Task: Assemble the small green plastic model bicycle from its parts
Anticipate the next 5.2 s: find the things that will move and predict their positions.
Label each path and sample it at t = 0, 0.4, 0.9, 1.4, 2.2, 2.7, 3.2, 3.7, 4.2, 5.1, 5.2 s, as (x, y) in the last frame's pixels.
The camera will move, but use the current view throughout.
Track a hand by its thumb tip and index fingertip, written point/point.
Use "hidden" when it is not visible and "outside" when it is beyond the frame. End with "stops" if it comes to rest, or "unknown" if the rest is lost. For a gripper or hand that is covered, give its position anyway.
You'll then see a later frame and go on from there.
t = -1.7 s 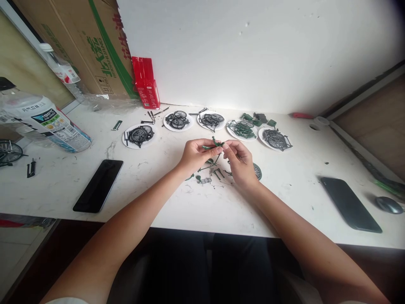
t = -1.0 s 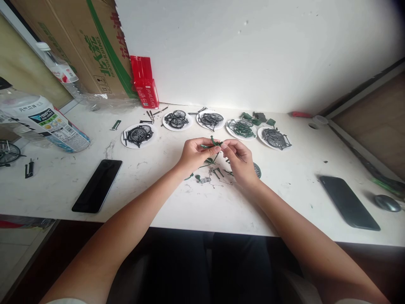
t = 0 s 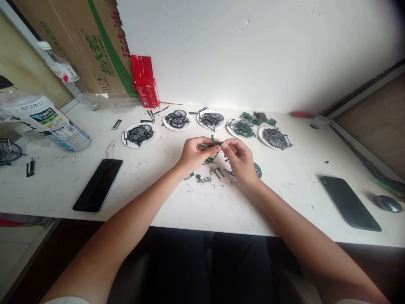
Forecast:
green model bicycle frame: (212, 146) (211, 147) (211, 146) (210, 147) (201, 148) (192, 154) (193, 156) stops
small black-handled screwdriver: hidden (227, 159) (237, 157) (237, 156) (234, 152) (225, 146) (217, 150) stops
left hand: (224, 148)/(219, 142) (223, 147)/(218, 142) (223, 148)/(219, 142) (223, 148)/(219, 143) (210, 138)/(209, 138) (201, 145)/(202, 148) (202, 151)/(201, 153) stops
right hand: (222, 144)/(222, 147) (222, 144)/(222, 148) (222, 147)/(220, 147) (221, 148)/(219, 148) (234, 138)/(229, 136) (222, 147)/(216, 137) (217, 150)/(212, 148) stops

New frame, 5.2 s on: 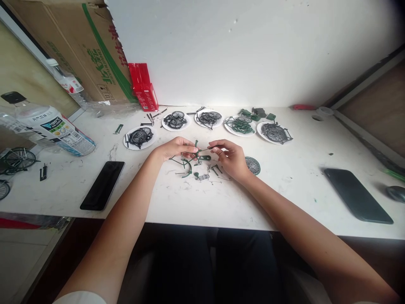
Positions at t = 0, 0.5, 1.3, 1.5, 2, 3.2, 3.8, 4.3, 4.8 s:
green model bicycle frame: (189, 156) (190, 157) (189, 156) (189, 156) (189, 157) (195, 142) (198, 143) stops
small black-handled screwdriver: (211, 149) (211, 151) (210, 151) (210, 151) (210, 152) (216, 148) (218, 146) stops
left hand: (199, 151)/(199, 154) (201, 152)/(199, 153) (199, 152)/(200, 153) (199, 152)/(200, 153) (199, 153)/(201, 152) (207, 147)/(203, 141) (206, 144)/(207, 142) (206, 143)/(209, 139) (201, 143)/(209, 140)
right hand: (211, 146)/(209, 145) (211, 147)/(211, 151) (210, 148)/(211, 152) (209, 149)/(214, 154) (209, 150)/(213, 153) (213, 147)/(211, 152) (216, 141)/(214, 157) (217, 142)/(220, 147) (217, 142)/(222, 149)

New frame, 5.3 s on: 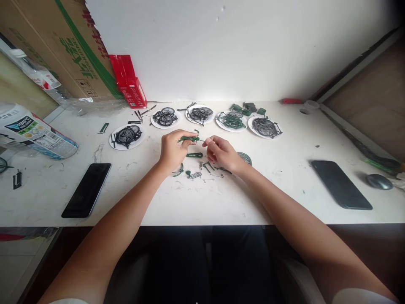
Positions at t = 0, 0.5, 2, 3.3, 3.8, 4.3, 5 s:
right hand: (205, 137)/(205, 148) (203, 142)/(203, 156) (204, 141)/(206, 155) (202, 143)/(202, 153) (202, 143)/(204, 156) (205, 146)/(211, 144) (206, 142)/(211, 143)

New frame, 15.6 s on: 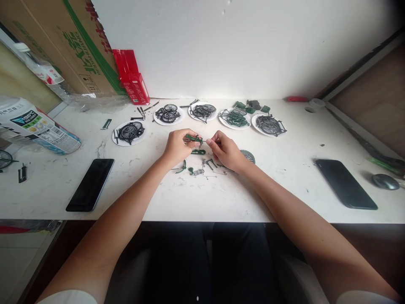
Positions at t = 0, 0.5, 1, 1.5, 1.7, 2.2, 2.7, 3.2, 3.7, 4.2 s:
right hand: (206, 140)/(214, 146) (205, 140)/(213, 147) (205, 141)/(207, 151) stops

